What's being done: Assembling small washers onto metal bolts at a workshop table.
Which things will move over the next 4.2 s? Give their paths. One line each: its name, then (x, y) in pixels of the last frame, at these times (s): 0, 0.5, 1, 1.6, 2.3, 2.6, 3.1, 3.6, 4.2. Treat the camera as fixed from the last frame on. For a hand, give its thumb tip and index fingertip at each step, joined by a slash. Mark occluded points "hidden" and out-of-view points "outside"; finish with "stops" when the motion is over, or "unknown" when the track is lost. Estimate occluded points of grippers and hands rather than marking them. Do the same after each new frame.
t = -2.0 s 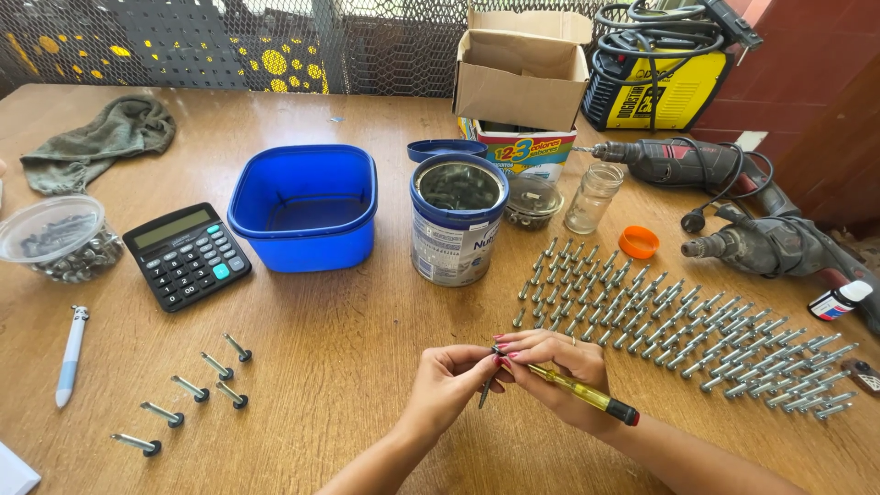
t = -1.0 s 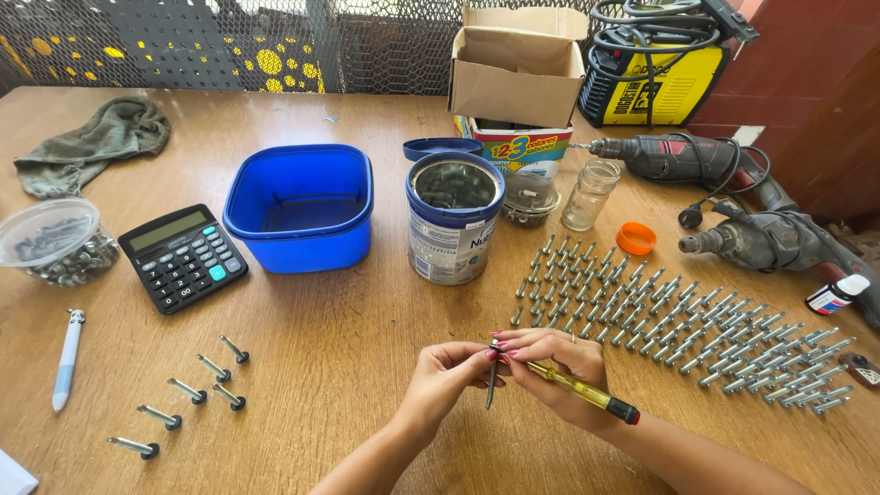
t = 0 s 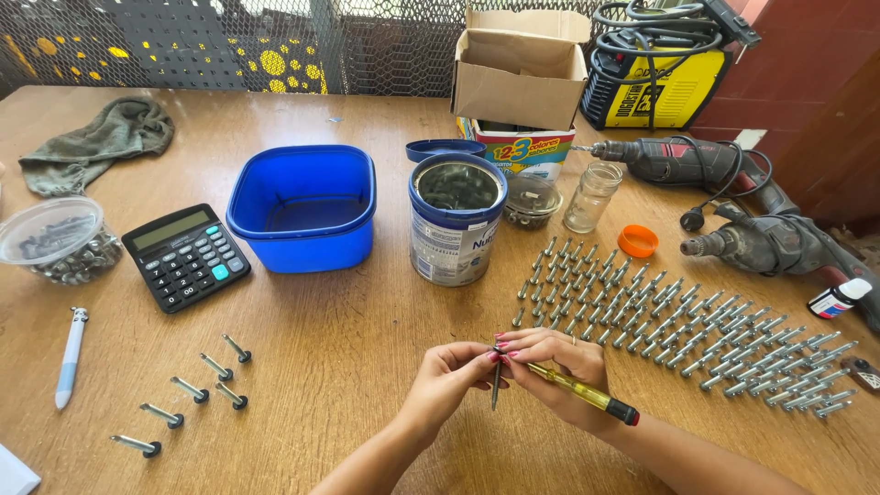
yellow screwdriver with black and red cap: (579, 389) (579, 388) (579, 373) (583, 363) (586, 365) (592, 364) (580, 379) (587, 364) (580, 371)
left hand: (495, 357)/(505, 357) (498, 359)/(505, 355) (492, 353)/(506, 356) (491, 351)/(508, 356) (503, 361)/(515, 370) (502, 364)/(523, 370) (513, 375)/(510, 374) (509, 371)/(526, 377) (510, 370)/(508, 374)

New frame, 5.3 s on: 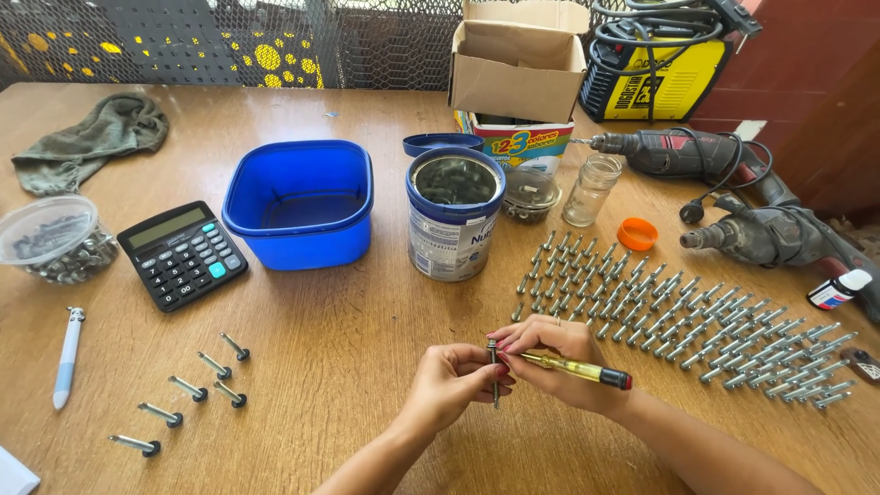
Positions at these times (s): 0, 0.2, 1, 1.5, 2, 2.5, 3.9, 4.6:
yellow screwdriver with black and red cap: (572, 367) (575, 357) (576, 370) (582, 361) (572, 341) (540, 375) (483, 187) (265, 389)
metal bolt with black washer: (494, 373) (497, 370) (494, 369) (502, 367) (488, 341) (495, 344) (454, 186) hidden
left hand: (505, 369)/(507, 366) (503, 362)/(513, 361) (504, 363)/(510, 357) (503, 358)/(520, 363) (495, 346)/(500, 332) (500, 352)/(503, 335) (507, 363)/(509, 356) (536, 403)/(545, 381)
right hand: (503, 361)/(510, 360) (506, 355)/(511, 352) (506, 357)/(513, 358) (508, 353)/(517, 351) (515, 331)/(502, 325) (492, 365)/(484, 354) (459, 178)/(466, 174) (227, 390)/(227, 366)

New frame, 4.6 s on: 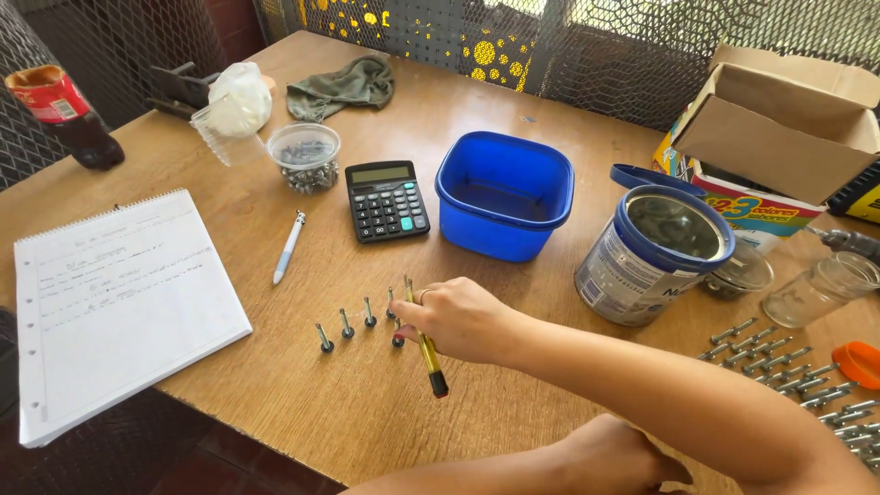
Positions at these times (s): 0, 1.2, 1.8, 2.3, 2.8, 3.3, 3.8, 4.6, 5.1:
yellow screwdriver with black and red cap: (426, 346) outside (774, 494) (802, 487) outside outside outside (803, 494) (804, 491)
metal bolt with black washer: (397, 333) (654, 391) (644, 420) (648, 437) (646, 439) (645, 440) (643, 441) (648, 447) (650, 445)
left hand: (675, 494)/(693, 476) (647, 378)/(661, 383) (655, 403)/(666, 418) (662, 418)/(674, 438) (663, 420)/(672, 446) (664, 424)/(669, 446) (664, 427)/(670, 445) (662, 426)/(674, 450) (658, 423)/(674, 448)
right hand: (398, 334)/(404, 313) (657, 442)/(668, 432) (698, 428)/(701, 411) (709, 440)/(710, 427) (704, 445)/(706, 438) (703, 445)/(706, 441) (697, 442)/(702, 445) (708, 446)/(708, 443) (707, 444)/(711, 442)

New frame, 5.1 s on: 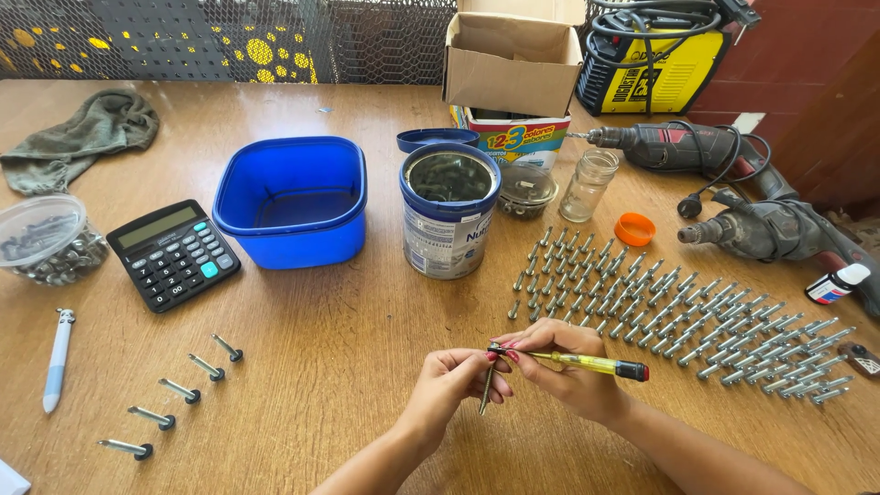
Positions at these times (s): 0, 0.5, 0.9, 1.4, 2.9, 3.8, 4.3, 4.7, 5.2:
left hand: (489, 356)/(508, 370) (491, 354)/(509, 369) (503, 365)/(506, 372) (496, 359)/(505, 389) (496, 359)/(505, 373) (494, 358)/(511, 369) (489, 353)/(512, 381) stops

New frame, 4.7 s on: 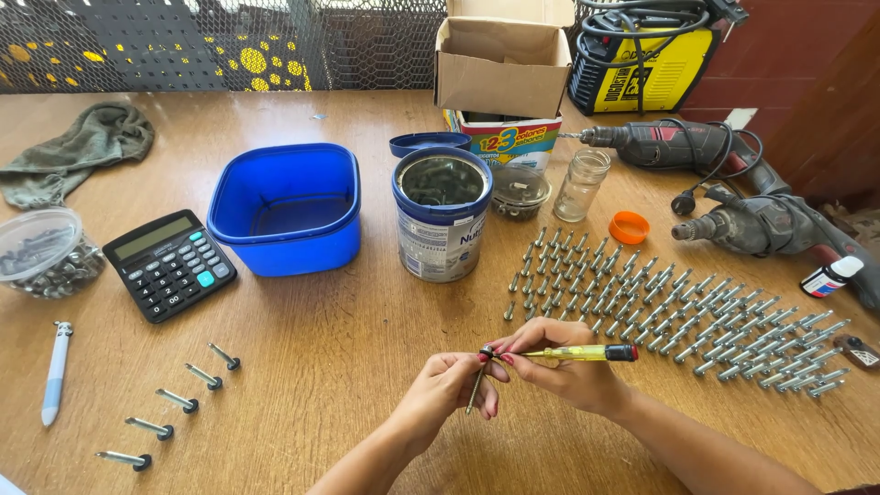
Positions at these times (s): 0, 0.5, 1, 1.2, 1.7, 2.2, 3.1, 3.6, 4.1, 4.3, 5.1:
yellow screwdriver with black and red cap: (573, 353) (571, 352) (567, 354) (570, 354) (567, 362) (561, 372) (563, 372) (574, 360) stops
left hand: (483, 351)/(506, 381) (484, 352)/(506, 377) (481, 357)/(497, 379) (481, 357)/(499, 379) (495, 361)/(498, 386) (502, 371)/(494, 373) (505, 373)/(498, 371) (494, 361)/(513, 366) stops

